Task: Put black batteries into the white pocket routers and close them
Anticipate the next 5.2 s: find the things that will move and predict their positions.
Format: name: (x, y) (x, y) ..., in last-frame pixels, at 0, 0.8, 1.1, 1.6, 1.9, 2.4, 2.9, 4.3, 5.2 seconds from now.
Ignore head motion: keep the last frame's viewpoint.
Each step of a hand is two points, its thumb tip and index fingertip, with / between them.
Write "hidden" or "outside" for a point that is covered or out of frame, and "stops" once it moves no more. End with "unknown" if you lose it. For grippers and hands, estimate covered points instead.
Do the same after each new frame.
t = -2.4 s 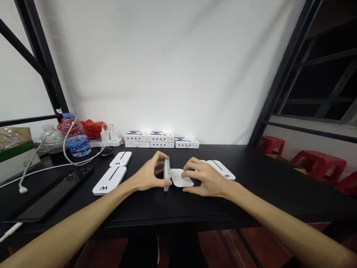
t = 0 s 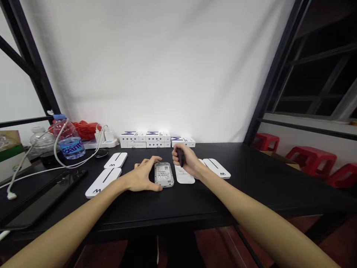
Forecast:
white pocket router: (164, 174) (166, 172) (166, 172) (166, 171) (156, 163) (148, 159) (156, 168) (161, 171) (171, 169)
white router back cover: (185, 175) (185, 175) (185, 175) (185, 175) (185, 175) (170, 167) (164, 159) (163, 168) (174, 169)
black battery: (181, 156) (167, 169) (166, 170) (166, 169) (156, 162) (148, 157) (152, 165) hidden hidden
left hand: (162, 188)/(162, 161) (162, 188)/(164, 154) (162, 188)/(164, 154) (165, 183)/(163, 150) (159, 157)/(158, 155) (149, 150)/(149, 149) (154, 151)/(158, 155) (161, 153)/(165, 160) (170, 171)/(160, 183)
right hand: (175, 144)/(177, 151) (161, 163)/(161, 155) (160, 167)/(163, 155) (165, 159)/(167, 153) (171, 156)/(173, 156) (166, 172)/(166, 167) (167, 151)/(167, 153) (165, 151)/(166, 159) (179, 142)/(183, 158)

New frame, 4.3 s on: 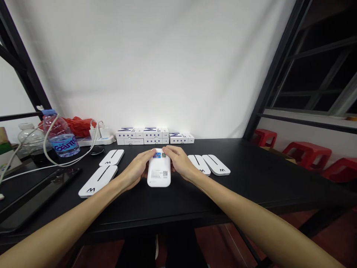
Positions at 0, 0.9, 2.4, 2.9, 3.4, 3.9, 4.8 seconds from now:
white pocket router: (159, 169) (168, 166) (159, 157) (161, 152) (161, 152) (162, 157) (174, 167)
white router back cover: (159, 167) (170, 168) (159, 154) hidden hidden hidden hidden
left hand: (158, 150)/(162, 158) (168, 169)/(158, 181) (161, 156)/(153, 170) (156, 154)/(151, 144) (157, 154)/(152, 156) (163, 164)/(161, 161) (150, 163)/(147, 157)
right hand: (162, 147)/(164, 156) (177, 138)/(181, 155) (155, 157)/(155, 146) (162, 156)/(161, 158) (166, 154)/(169, 137) (167, 150)/(162, 139) (168, 161)/(167, 155)

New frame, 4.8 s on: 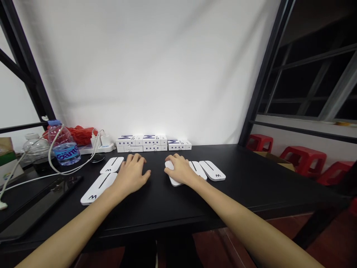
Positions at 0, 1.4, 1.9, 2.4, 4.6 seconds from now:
white pocket router: (99, 188) (153, 169) (152, 175) (156, 164) (152, 164)
white router back cover: hidden (156, 169) (154, 176) (158, 164) (163, 175)
left hand: (149, 170)/(147, 164) (158, 157)/(161, 163) (159, 168)/(161, 170) (161, 155)/(165, 155) (151, 150)/(155, 152)
right hand: (167, 168)/(166, 162) (153, 181)/(151, 169) (152, 185)/(154, 175) (166, 158)/(165, 150) (157, 168)/(163, 161)

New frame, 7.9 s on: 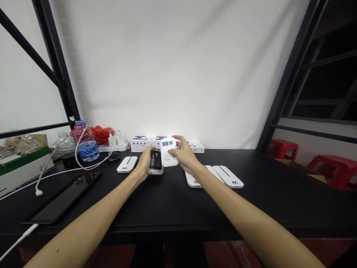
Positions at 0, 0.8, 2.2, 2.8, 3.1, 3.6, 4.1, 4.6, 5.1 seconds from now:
white pocket router: hidden (161, 163) (153, 162) (154, 160) (161, 165) (168, 173) (170, 173) (170, 173) (177, 175)
white pocket router: (127, 164) (127, 164) (127, 164) (127, 164) (127, 164) (130, 162) (133, 161) (138, 156) (150, 153)
white router back cover: (169, 152) (162, 161) (155, 162) hidden hidden hidden hidden hidden hidden
right hand: (170, 153)/(170, 139) (161, 162)/(163, 148) (152, 172)/(165, 180) (159, 168)/(152, 155) (168, 172)/(155, 164) (170, 177)/(160, 169) (173, 174)/(164, 167) (169, 171)/(163, 167) (167, 176)/(168, 172)

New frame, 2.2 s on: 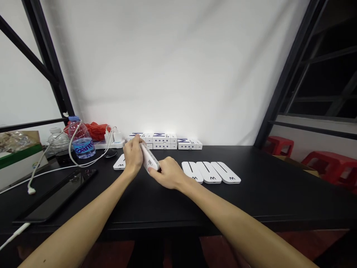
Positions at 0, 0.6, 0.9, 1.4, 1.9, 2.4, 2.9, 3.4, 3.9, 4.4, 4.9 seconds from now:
white pocket router: (148, 159) (150, 157) (158, 162) (164, 170) (166, 170) (167, 170) (173, 172) stops
white pocket router: (121, 162) (121, 162) (121, 162) (125, 160) (129, 159) (134, 153) (146, 150) (153, 158) (154, 162) (154, 164) (156, 164)
left hand: (137, 137)/(143, 147) (146, 141)/(148, 148) (146, 146)/(146, 150) (140, 152)/(136, 150) (136, 160)/(129, 152) (139, 156)/(132, 144) (152, 153)/(144, 140) (157, 146)/(158, 151) (160, 150)/(162, 157) stops
right hand: (148, 169)/(161, 177) (155, 165)/(148, 152) (164, 168)/(152, 160) (166, 174)/(156, 166) (170, 170)/(160, 164) (165, 168)/(160, 163) (163, 173)/(165, 169) (156, 166)/(154, 157) (155, 168)/(153, 158) (155, 167)/(153, 160) (159, 164)/(156, 160)

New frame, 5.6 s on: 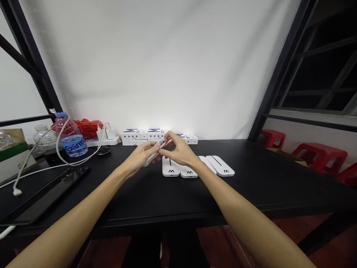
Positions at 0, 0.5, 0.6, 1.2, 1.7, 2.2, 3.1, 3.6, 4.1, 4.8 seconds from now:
white router back cover: (156, 155) (174, 153) (178, 158) (186, 170) (186, 170) (186, 170) (186, 170) (186, 166) (159, 150) (156, 155)
black battery: hidden (149, 150) (149, 151) (152, 155) (154, 151) (174, 141) (156, 154) (148, 152) (149, 154) hidden
left hand: (162, 145)/(163, 150) (148, 139)/(157, 141) (148, 141)/(158, 143) (152, 142)/(160, 147) (148, 141)/(157, 144) (150, 142)/(163, 146) (160, 145)/(160, 143) (146, 142)/(153, 143) (153, 141)/(160, 143) (162, 151)/(162, 142)
right hand: (160, 150)/(165, 145) (177, 146)/(176, 138) (179, 149)/(175, 141) (160, 151)/(158, 147) (159, 147)/(159, 143) (176, 137)/(175, 133) (158, 150)/(158, 141) (170, 163)/(171, 159) (168, 138)/(168, 134) (164, 145)/(161, 142)

